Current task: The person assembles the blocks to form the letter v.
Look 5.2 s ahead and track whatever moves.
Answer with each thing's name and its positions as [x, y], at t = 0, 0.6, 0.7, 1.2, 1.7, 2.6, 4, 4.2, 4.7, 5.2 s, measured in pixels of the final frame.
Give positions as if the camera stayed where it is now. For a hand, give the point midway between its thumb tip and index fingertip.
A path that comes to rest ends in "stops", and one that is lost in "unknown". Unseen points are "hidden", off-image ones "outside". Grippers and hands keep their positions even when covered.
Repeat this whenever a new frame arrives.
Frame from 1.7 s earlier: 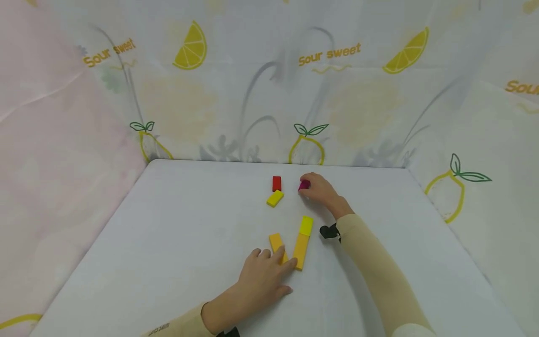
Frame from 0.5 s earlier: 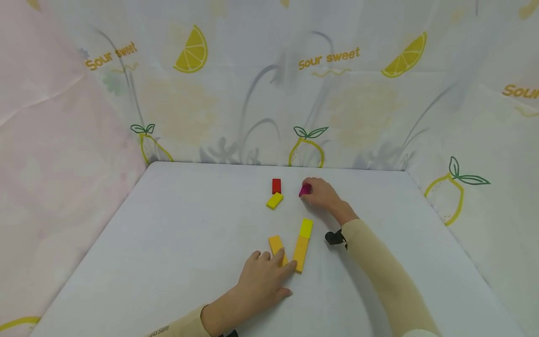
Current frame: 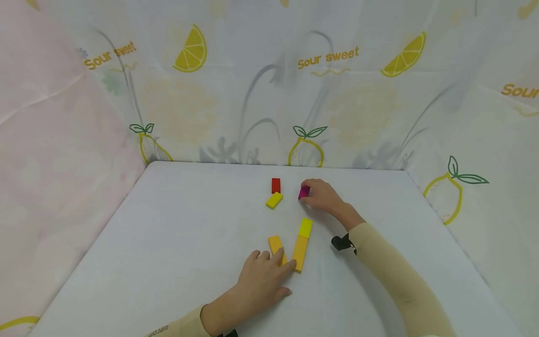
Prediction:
magenta block: [304, 193] [307, 200] [308, 201] [308, 207] [308, 209] stops
right hand: [298, 194] [300, 202] [300, 204] [301, 209] stops

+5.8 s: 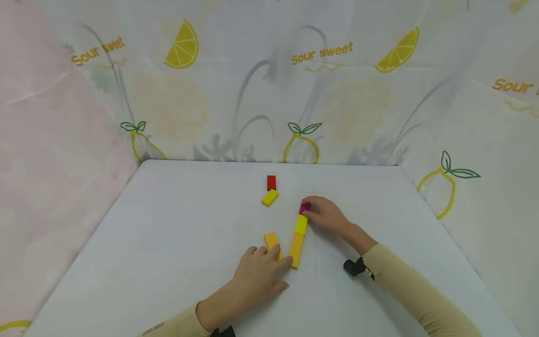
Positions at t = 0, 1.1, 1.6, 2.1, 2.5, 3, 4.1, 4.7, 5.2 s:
left hand: [285, 276] [274, 245] [264, 227] [263, 213] [262, 203] stops

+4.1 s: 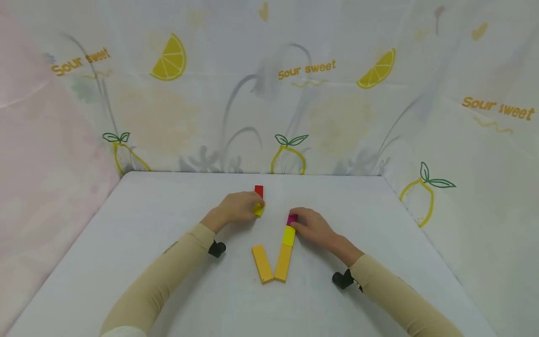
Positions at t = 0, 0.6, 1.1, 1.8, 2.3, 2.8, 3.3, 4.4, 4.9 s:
yellow block: [259, 210] [259, 209] [258, 206] [255, 213] [254, 224] [254, 230] [255, 232] [254, 237] [255, 237]
left hand: [254, 212] [254, 212] [253, 211] [250, 218] [248, 229] [248, 235] [249, 239] stops

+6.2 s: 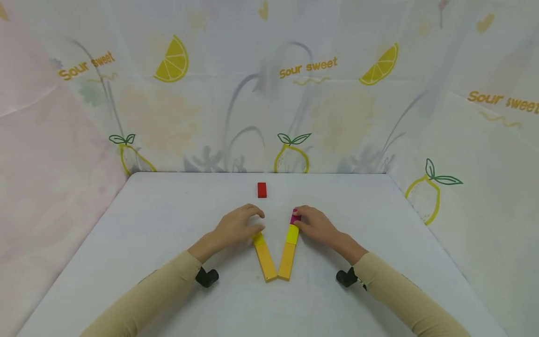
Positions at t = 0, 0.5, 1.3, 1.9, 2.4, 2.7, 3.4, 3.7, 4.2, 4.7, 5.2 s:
left hand: [259, 224] [254, 206] [252, 197] [255, 193] [256, 190] [258, 188] [259, 189] [260, 190] [259, 191] stops

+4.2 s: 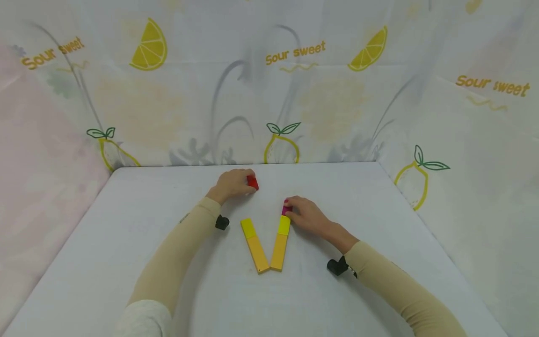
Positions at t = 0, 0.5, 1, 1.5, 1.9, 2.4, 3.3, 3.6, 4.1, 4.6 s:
red block: [253, 183] [250, 182] [249, 183] [248, 182] [247, 187] [245, 193] [242, 198] [242, 200] [241, 205] [242, 207]
left hand: [249, 184] [247, 185] [245, 185] [244, 186] [244, 192] [241, 197] [240, 203] [239, 205] [238, 209] [238, 211]

